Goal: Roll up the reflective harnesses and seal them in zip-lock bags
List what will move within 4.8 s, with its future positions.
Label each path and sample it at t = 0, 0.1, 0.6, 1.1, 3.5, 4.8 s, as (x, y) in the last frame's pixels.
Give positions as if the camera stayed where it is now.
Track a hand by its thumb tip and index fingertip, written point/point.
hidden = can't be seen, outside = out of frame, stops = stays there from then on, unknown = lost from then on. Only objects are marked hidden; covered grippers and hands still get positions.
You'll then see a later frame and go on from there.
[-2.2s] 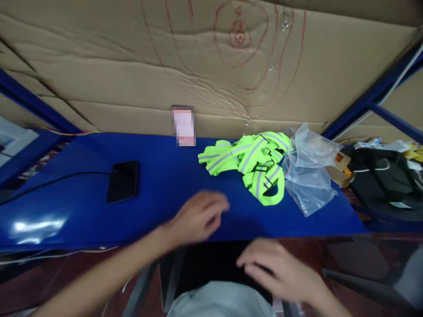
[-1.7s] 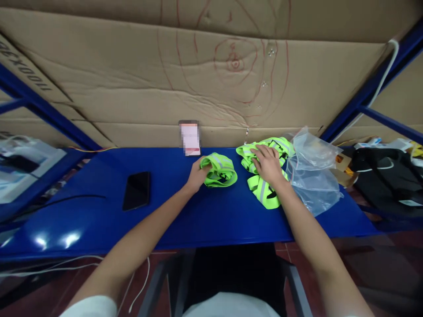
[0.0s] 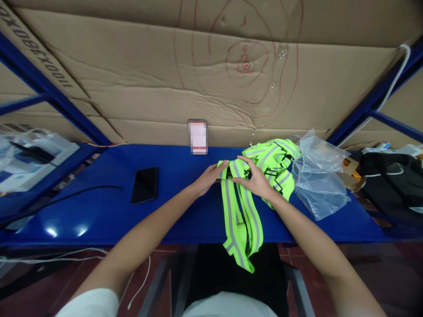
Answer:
neon green reflective harness: (239, 207) (237, 212) (231, 213) (232, 216) (244, 214) (237, 215)
left hand: (227, 161)/(233, 168) (233, 171)/(233, 160) (229, 164)/(232, 171) (232, 186)/(237, 174) (180, 185)/(180, 166) (242, 171)/(241, 176)
right hand: (231, 179)/(237, 158) (239, 167)/(240, 161) (231, 183)/(233, 161) (234, 190)/(234, 165) (321, 209)/(322, 194) (246, 177)/(243, 171)

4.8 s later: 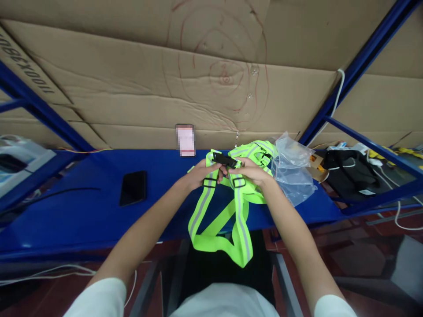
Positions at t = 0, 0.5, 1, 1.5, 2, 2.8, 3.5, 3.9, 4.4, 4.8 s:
neon green reflective harness: (223, 207) (222, 207) (220, 209) (216, 208) (219, 204) (223, 204) (226, 200) (220, 198) (219, 195) (203, 175)
left hand: (225, 167)/(225, 172) (231, 179)/(229, 170) (227, 175)/(234, 177) (223, 169)/(230, 175) (228, 179)/(229, 174) (234, 180)/(232, 177) (225, 180)/(236, 186) (220, 167)/(236, 178) (224, 177)/(231, 174) (189, 146)/(205, 146)
right hand: (229, 172)/(227, 167) (227, 167)/(224, 165) (225, 171)/(222, 160) (229, 181)/(220, 169) (222, 172)/(222, 162) (231, 159)/(229, 164) (225, 169)/(229, 160) (224, 174)/(221, 166) (223, 174)/(221, 172) (211, 189)/(204, 173)

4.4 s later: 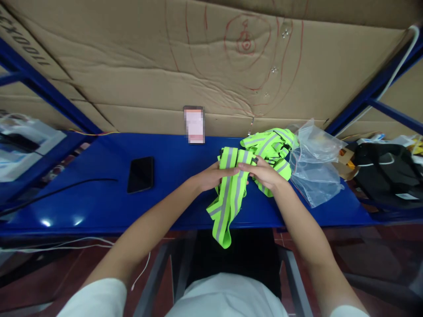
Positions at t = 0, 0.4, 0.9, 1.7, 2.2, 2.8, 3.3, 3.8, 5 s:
neon green reflective harness: (231, 189) (214, 166) (215, 162) (211, 152) (213, 153) (237, 180) (236, 183) (236, 183) (236, 186)
left hand: (239, 170)/(246, 166) (199, 130)/(218, 132) (201, 129)/(212, 125) (199, 126)/(207, 122) (201, 128)/(209, 125) (247, 175)/(248, 161) (243, 172)/(248, 167) (239, 172)/(249, 168) (238, 167)/(254, 177)
right hand: (238, 166)/(235, 163) (223, 183)/(215, 163) (226, 169)/(227, 180) (231, 177)/(229, 164) (242, 174)/(237, 165) (240, 173)/(234, 156) (241, 170)/(239, 169) (241, 174)/(240, 170) (248, 163)/(240, 147)

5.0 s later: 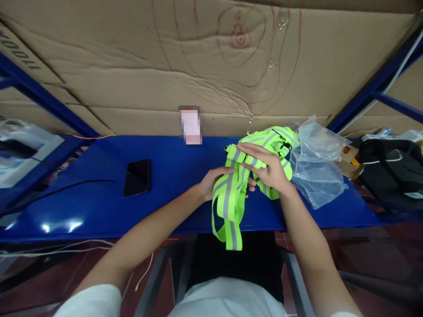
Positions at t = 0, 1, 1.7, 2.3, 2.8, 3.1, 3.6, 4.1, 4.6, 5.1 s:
neon green reflective harness: (233, 189) (230, 193) (234, 189) (230, 180) (233, 181) (228, 183) (232, 181) (232, 173) (227, 162) (229, 163)
left hand: (234, 169)/(252, 178) (239, 177)/(244, 168) (244, 181)/(246, 174) (226, 163)/(235, 160) (234, 183)/(238, 169) (238, 180)/(241, 165) (235, 176)/(241, 171) (240, 178)/(242, 172) (229, 164)/(231, 157) (234, 179)/(235, 161)
right hand: (244, 164)/(235, 148) (237, 169)/(235, 153) (236, 164)/(234, 152) (234, 170)/(221, 157) (234, 167)/(234, 142) (232, 173)/(227, 154) (230, 170)/(229, 155) (233, 169)/(229, 154) (228, 176)/(220, 161) (231, 167)/(227, 147)

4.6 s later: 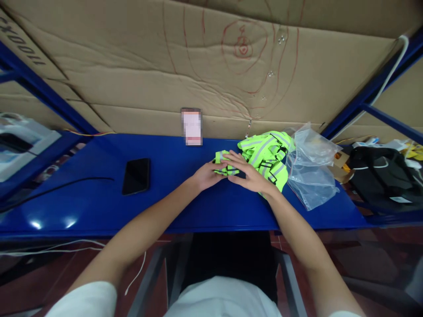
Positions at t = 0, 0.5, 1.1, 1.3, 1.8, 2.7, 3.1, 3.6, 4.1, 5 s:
neon green reflective harness: (226, 164) (228, 165) (233, 172) (234, 170) (233, 161) (237, 174) (235, 173) (226, 158) (224, 149) (225, 155)
clear zip-lock bag: (313, 146) (313, 146) (313, 146) (313, 146) (316, 146) (256, 144) (255, 148) (236, 132) (229, 125) (219, 135)
left hand: (228, 165)/(231, 159) (233, 180)/(234, 163) (240, 179)/(239, 161) (240, 172)/(239, 161) (234, 164)/(232, 151) (239, 173)/(237, 163) (237, 170)/(234, 160) (228, 158)/(220, 153) (223, 151)/(218, 147) (229, 156)/(232, 153)
right hand: (227, 177)/(219, 162) (231, 168)/(227, 149) (235, 159)/(232, 162) (236, 159)/(234, 159) (311, 121)/(308, 130) (240, 160)/(234, 156) (238, 162)/(230, 158) (242, 159)/(237, 162) (233, 157)/(232, 154) (235, 157)/(237, 153)

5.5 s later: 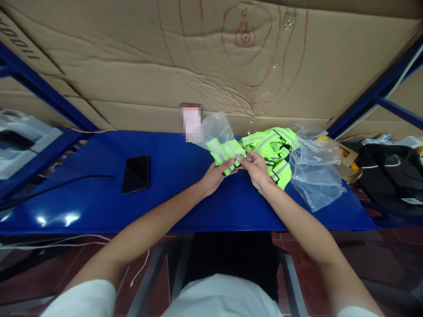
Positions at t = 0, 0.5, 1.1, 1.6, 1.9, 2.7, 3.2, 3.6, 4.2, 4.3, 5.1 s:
neon green reflective harness: (226, 156) (228, 152) (227, 153) (232, 163) (219, 179) (217, 181) (218, 183) (216, 188) (213, 208) (213, 205) (215, 199)
clear zip-lock bag: (219, 138) (223, 137) (222, 150) (233, 161) (220, 170) (216, 174) (219, 176) (220, 180) (223, 201) (222, 199) (220, 192)
left hand: (235, 160)/(237, 156) (231, 159)/(232, 155) (232, 157)/(241, 169) (224, 162)/(227, 154) (227, 157)/(225, 153) (215, 149)/(223, 155) (218, 153)/(224, 154) (221, 157)/(229, 161) (235, 178)/(241, 188) (234, 176)/(240, 184) (226, 164)/(227, 169)
right hand: (235, 157)/(237, 153) (226, 170)/(239, 142) (233, 164)/(236, 150) (243, 154)/(244, 154) (245, 152)/(239, 154) (241, 159)/(241, 160) (242, 159)/(244, 165) (246, 157)/(243, 165) (234, 174)/(232, 176) (236, 171)/(231, 173) (232, 174)/(235, 177)

